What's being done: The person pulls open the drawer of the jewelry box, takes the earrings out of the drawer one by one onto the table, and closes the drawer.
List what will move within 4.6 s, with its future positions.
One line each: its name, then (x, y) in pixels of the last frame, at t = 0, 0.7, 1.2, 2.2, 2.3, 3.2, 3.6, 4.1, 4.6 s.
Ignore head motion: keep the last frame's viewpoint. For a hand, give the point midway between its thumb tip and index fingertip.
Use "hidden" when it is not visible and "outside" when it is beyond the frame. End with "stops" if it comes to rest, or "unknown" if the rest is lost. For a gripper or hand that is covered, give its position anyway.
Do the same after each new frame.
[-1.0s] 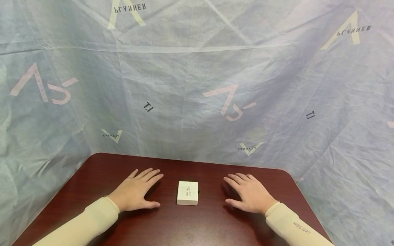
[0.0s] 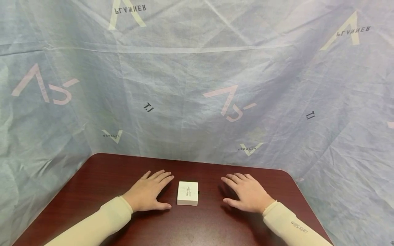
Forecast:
left hand: (172, 191) (179, 193) (182, 194) unknown
right hand: (223, 189) (220, 190) (220, 191) (215, 194) (214, 194) (204, 194) stops

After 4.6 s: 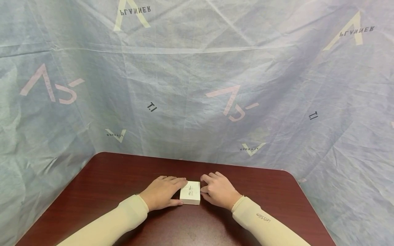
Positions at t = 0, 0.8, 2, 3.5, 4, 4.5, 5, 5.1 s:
right hand: (203, 193) (206, 193) (209, 193) (219, 193) (222, 190) (214, 188) (211, 191) (211, 191)

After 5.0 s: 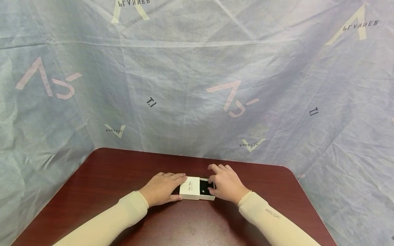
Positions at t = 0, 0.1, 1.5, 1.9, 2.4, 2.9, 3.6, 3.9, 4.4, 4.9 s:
right hand: (211, 187) (211, 187) (214, 192) (214, 191) (214, 189) (212, 184) (212, 180) (215, 179) (220, 179) (225, 179)

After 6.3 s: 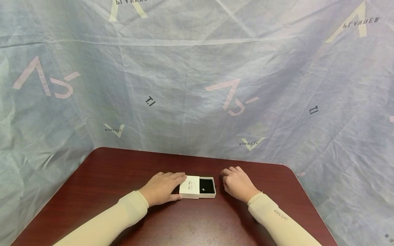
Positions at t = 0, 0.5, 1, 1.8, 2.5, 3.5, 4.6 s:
right hand: (227, 184) (227, 184) (227, 181) (222, 178) (217, 180) (209, 186) (205, 190)

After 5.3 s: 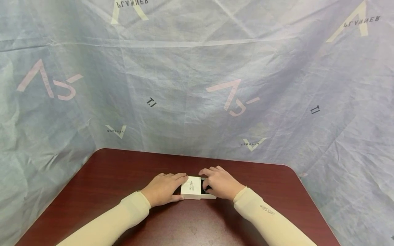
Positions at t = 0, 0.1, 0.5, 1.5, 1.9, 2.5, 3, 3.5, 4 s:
small silver earring: hidden hidden hidden hidden hidden (206, 189) (209, 186) (212, 185) (216, 183)
right hand: (206, 192) (206, 192) (206, 192) (206, 192) (206, 191) (207, 190) (210, 187) (214, 186) (218, 184)

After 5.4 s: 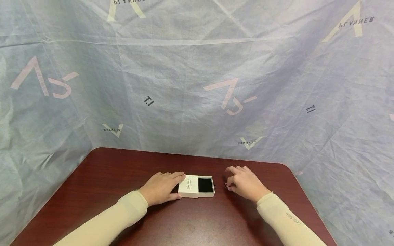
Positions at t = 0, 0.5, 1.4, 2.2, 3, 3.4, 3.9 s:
right hand: (230, 189) (230, 189) (231, 189) (226, 187) (218, 189) (216, 190) (214, 190)

